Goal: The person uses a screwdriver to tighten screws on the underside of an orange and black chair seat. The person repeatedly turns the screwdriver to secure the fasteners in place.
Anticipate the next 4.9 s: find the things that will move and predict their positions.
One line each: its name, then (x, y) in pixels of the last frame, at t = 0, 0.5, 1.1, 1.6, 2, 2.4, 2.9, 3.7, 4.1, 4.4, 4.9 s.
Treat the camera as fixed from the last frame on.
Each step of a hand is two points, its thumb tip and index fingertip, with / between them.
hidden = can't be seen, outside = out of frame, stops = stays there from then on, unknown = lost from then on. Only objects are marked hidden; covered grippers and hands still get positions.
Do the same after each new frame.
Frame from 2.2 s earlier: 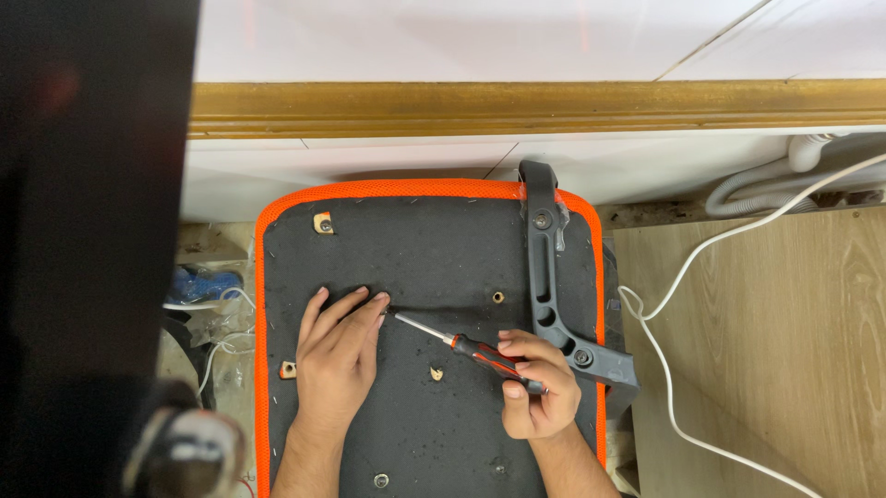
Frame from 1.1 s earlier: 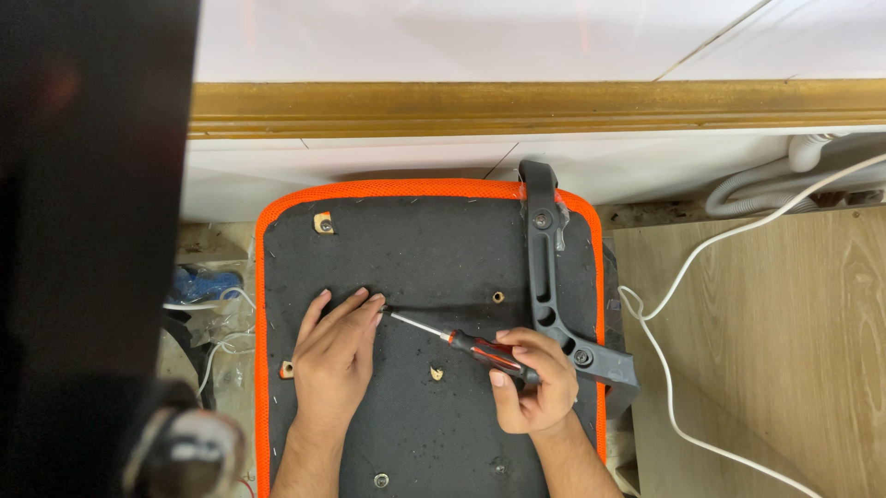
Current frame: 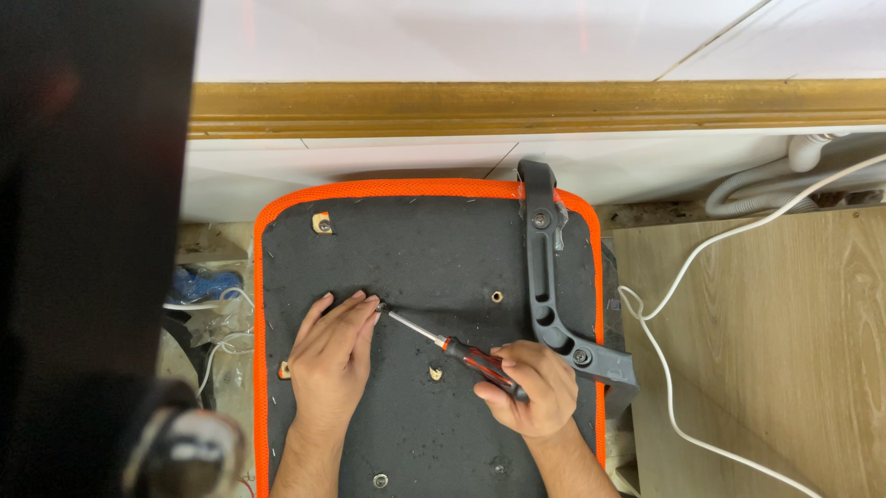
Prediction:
red and black screwdriver: (458, 351) (452, 358) (429, 378) (422, 378) (423, 381) (427, 382) (431, 370) (415, 368) (420, 387) (407, 393) (418, 390)
right hand: (474, 384)/(508, 361) (469, 394)/(497, 377) (438, 415)/(446, 413) (418, 411)/(438, 401) (419, 427)/(438, 415) (438, 423)/(444, 417) (437, 401)/(448, 394) (406, 404)/(444, 390) (398, 430)/(441, 375) (380, 429)/(413, 387) (391, 407)/(419, 379)

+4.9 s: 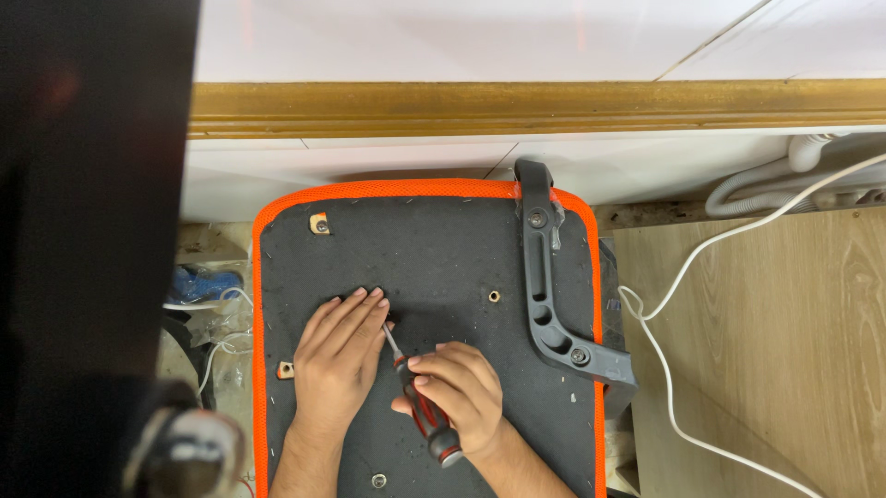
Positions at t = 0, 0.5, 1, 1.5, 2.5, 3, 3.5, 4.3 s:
red and black screwdriver: (417, 390) (424, 392) (430, 386) (429, 387) (434, 382) (431, 386) (438, 384) (443, 362)
left hand: (385, 323)/(384, 303) (393, 322)/(387, 306) (395, 320)/(390, 303) (393, 322)/(390, 300) (391, 323)/(386, 303) (397, 323)/(392, 306) (401, 331)/(395, 312) (438, 359)/(429, 337)
right hand: (390, 407)/(417, 379) (395, 402)/(426, 370) (406, 397)/(431, 363) (409, 394)/(429, 361) (406, 395)/(434, 360) (414, 394)/(431, 364) (415, 381)/(442, 360) (434, 388)/(460, 352)

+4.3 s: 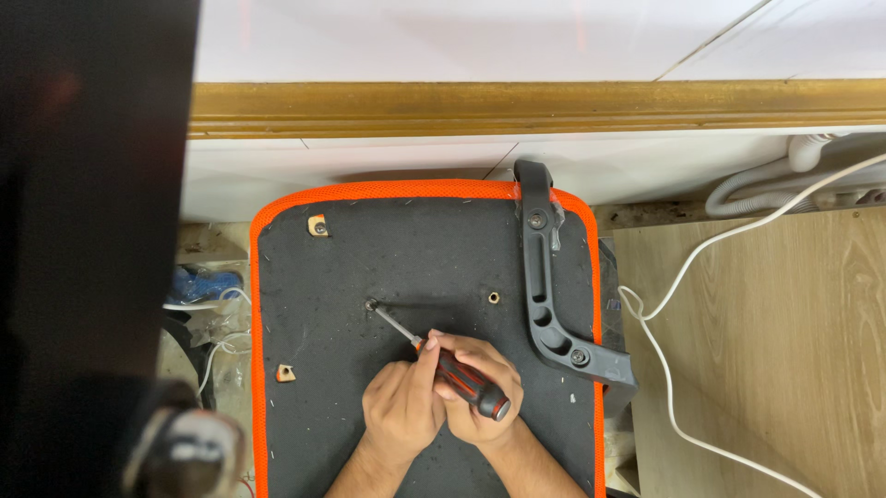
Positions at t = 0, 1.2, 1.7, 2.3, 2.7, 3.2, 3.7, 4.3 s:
red and black screwdriver: (442, 362) (441, 367) (441, 367) (442, 363) (439, 364) (442, 365) (460, 350) (478, 361)
left hand: (436, 359)/(428, 337) (438, 363)/(428, 338) (445, 373)/(430, 350) (445, 369)/(430, 345) (446, 372)/(425, 344) (390, 336)/(379, 308) (361, 316)/(356, 302) (369, 325)/(362, 311)
right hand: (432, 388)/(458, 353) (431, 391)/(457, 354) (431, 400)/(456, 354) (442, 397)/(455, 349) (428, 402)/(456, 356) (429, 401)/(455, 352) (480, 374)/(481, 337) (512, 381)/(508, 346)

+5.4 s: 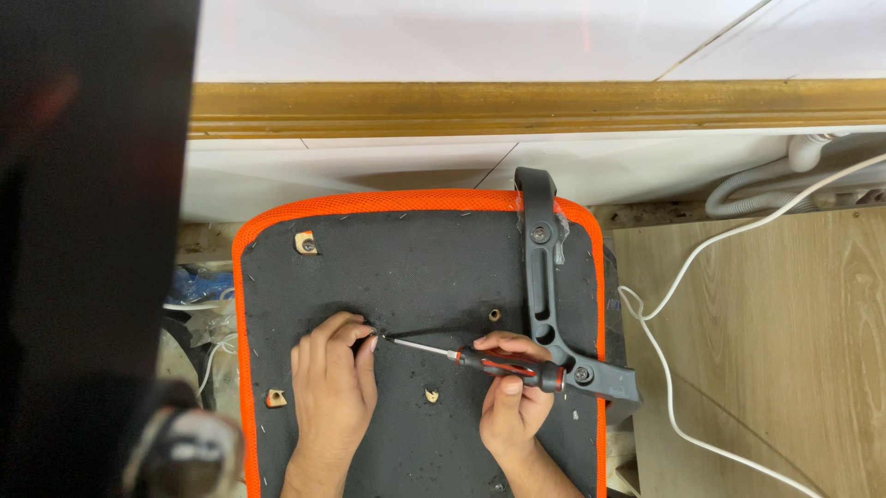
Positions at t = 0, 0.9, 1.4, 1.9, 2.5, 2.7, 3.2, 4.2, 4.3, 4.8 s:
red and black screwdriver: (478, 360) (470, 364) (459, 356) (457, 371) (445, 377) (447, 377) (460, 359) (442, 387) (441, 387) (436, 393)
left hand: (371, 339)/(362, 328) (377, 333)/(374, 314) (370, 331)/(369, 312) (374, 327)/(374, 310) (367, 329)/(367, 315) stops
right hand: (512, 380)/(508, 342) (491, 388)/(517, 349) (476, 377)/(503, 346) (471, 392)/(497, 369) (456, 400)/(481, 374) (458, 402)/(485, 375) (473, 382)/(500, 354) (446, 425)/(481, 387) (441, 427)/(479, 390) (430, 443)/(469, 402)

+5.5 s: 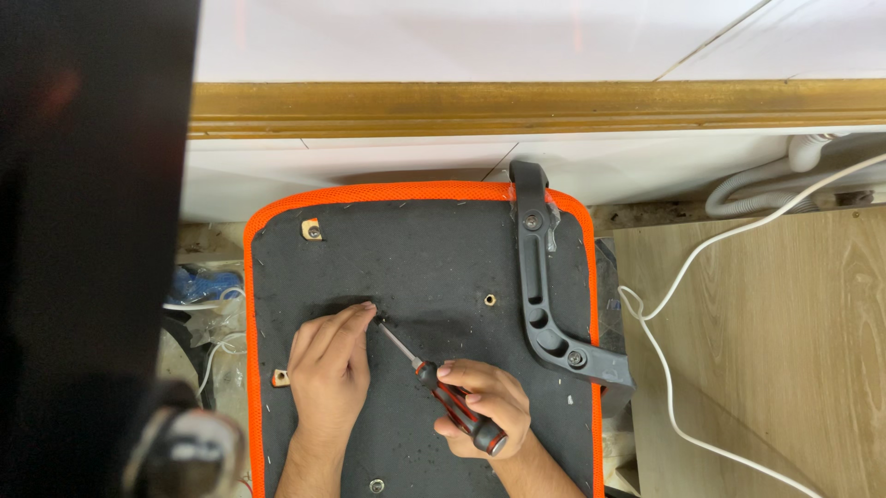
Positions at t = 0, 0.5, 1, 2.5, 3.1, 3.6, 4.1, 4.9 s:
red and black screwdriver: (438, 383) (428, 388) (429, 381) (425, 383) (436, 377) (469, 334) (466, 320) (463, 319)
right hand: (433, 431)/(473, 393) (413, 435)/(460, 403) (429, 429)/(480, 430) (419, 439)/(450, 419) (443, 429)/(479, 401) (509, 350)/(536, 325) (507, 337)/(533, 309) (503, 339)/(527, 311)

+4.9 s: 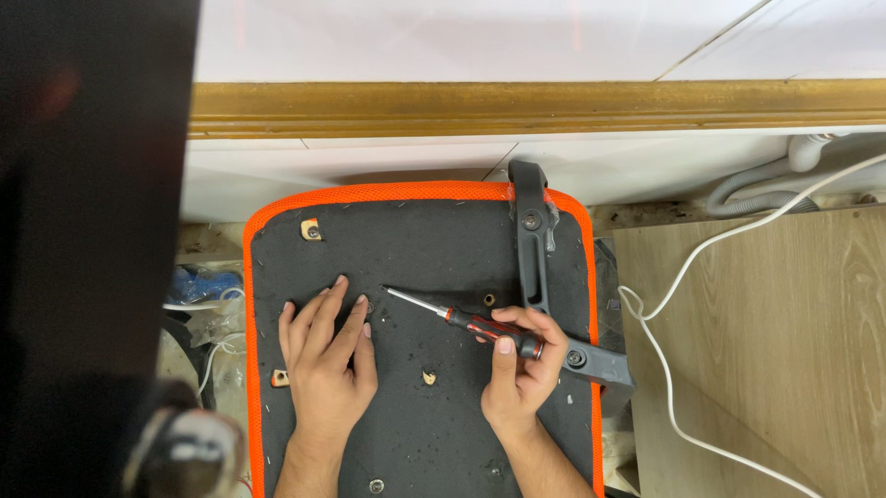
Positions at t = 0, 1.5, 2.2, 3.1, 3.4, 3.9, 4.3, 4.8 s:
left hand: (362, 330)/(365, 305) (370, 329)/(366, 302) (369, 313)/(361, 303) (370, 315)/(361, 305) (372, 313)/(363, 305) stops

